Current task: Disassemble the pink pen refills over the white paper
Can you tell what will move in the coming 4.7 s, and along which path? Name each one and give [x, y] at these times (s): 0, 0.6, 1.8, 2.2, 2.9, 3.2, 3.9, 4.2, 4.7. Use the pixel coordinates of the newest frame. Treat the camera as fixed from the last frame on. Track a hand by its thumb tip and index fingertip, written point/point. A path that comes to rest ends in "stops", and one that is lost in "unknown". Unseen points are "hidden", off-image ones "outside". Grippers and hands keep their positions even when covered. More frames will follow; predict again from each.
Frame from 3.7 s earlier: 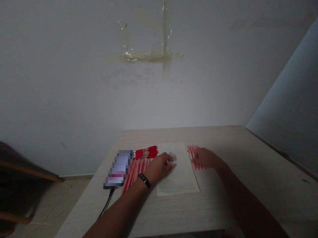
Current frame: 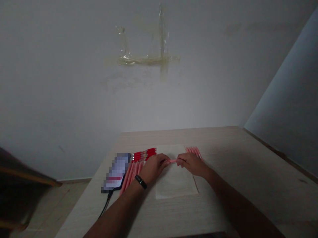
right hand: [177, 160]/[179, 167] [176, 160]/[179, 166] [176, 160]/[179, 165] [176, 161]/[177, 161] [177, 161]/[178, 161] [177, 158]/[178, 162] [178, 158]/[180, 162] [177, 162]/[178, 160] [177, 159]/[179, 163]

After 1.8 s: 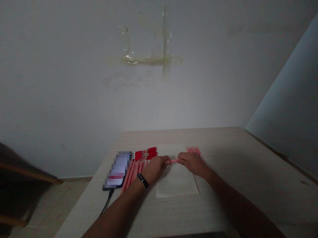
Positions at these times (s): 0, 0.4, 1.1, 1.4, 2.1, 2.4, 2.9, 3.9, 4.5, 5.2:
left hand: [171, 161]/[171, 166] [171, 161]/[170, 163] [171, 160]/[170, 164] [171, 160]/[171, 162] [172, 161]/[171, 162] [171, 161]/[172, 161] [171, 161]/[173, 161] [171, 162]/[172, 162] [169, 160]/[170, 153] [168, 157]/[170, 153]
right hand: [177, 160]/[180, 164] [177, 161]/[178, 161] [178, 161]/[179, 161] [178, 158]/[179, 161] [179, 157]/[181, 162] [178, 161]/[179, 159] [178, 158]/[180, 162] [178, 163]/[179, 161] [179, 161]/[178, 160] [179, 163]/[175, 159]

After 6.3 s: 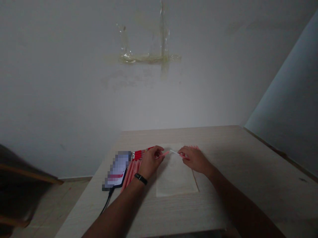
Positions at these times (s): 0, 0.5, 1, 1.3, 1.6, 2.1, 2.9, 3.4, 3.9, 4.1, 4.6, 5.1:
pink pen barrel: [163, 153] [164, 154] [164, 164] [163, 168] stops
thin white pen refill: [174, 152] [175, 152] [174, 152] [173, 154] [171, 158] [173, 162] [172, 160] [173, 156] [171, 155] [171, 155] [171, 157] [171, 158]
pink pen grip section: [182, 155] [182, 156] [182, 157] [181, 158] [179, 161] [178, 158] [179, 156] [185, 148] [181, 159] stops
left hand: [163, 156]/[164, 151] [164, 157]/[165, 150] [163, 163]/[166, 158] [165, 159]/[166, 153] [168, 160]/[170, 157] [170, 165]/[173, 162] [168, 164]/[171, 163] [166, 162]/[168, 162] stops
right hand: [186, 159]/[179, 156] [185, 158]/[178, 155] [184, 159]/[178, 155] [183, 161]/[176, 157] [181, 164]/[174, 160] [180, 159]/[176, 160] [182, 156]/[179, 156] [188, 149]/[185, 148] [183, 159]/[182, 159] [182, 160]/[182, 159] [182, 158]/[181, 157] [180, 158]/[180, 155]

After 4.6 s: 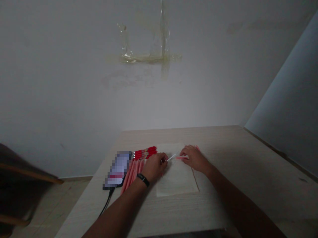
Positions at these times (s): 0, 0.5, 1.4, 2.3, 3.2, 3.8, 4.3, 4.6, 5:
thin white pen refill: [171, 157] [172, 158] [173, 159] [172, 159] [175, 161] [174, 164] stops
left hand: [165, 163]/[167, 164] [164, 163]/[167, 164] [164, 164]/[168, 163] [165, 163]/[168, 162] [164, 164]/[168, 163] [168, 167]/[172, 164] [164, 161]/[163, 156] stops
right hand: [182, 158]/[182, 157] [180, 158]/[180, 155] [183, 156]/[183, 157] [186, 162]/[185, 163] [185, 160]/[184, 160] [179, 165]/[178, 164] [184, 166]/[183, 166] [184, 167]/[183, 166] [184, 163]/[184, 164]

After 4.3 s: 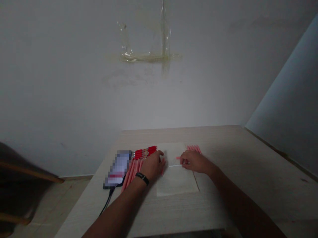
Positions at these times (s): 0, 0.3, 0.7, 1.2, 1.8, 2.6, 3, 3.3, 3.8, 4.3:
pink pen barrel: [163, 166] [163, 166] [163, 166] [163, 166] [165, 163] [169, 159] [173, 159] [173, 154] [170, 158] [170, 159]
left hand: [164, 160]/[163, 156] [164, 162]/[163, 156] [164, 163]/[163, 157] [164, 165]/[163, 157] [164, 165]/[164, 156] [169, 163]/[170, 155] [174, 163]/[173, 156] [172, 160]/[171, 156] [172, 159]/[170, 156] [173, 157]/[171, 154]
right hand: [184, 166]/[183, 165] [184, 167]/[183, 165] [185, 163]/[184, 164] [186, 163]/[185, 164] [186, 164]/[185, 165] [177, 159]/[176, 157] [176, 157]/[177, 155] [180, 152]/[181, 151] [175, 162]/[176, 159] [174, 167]/[174, 163]

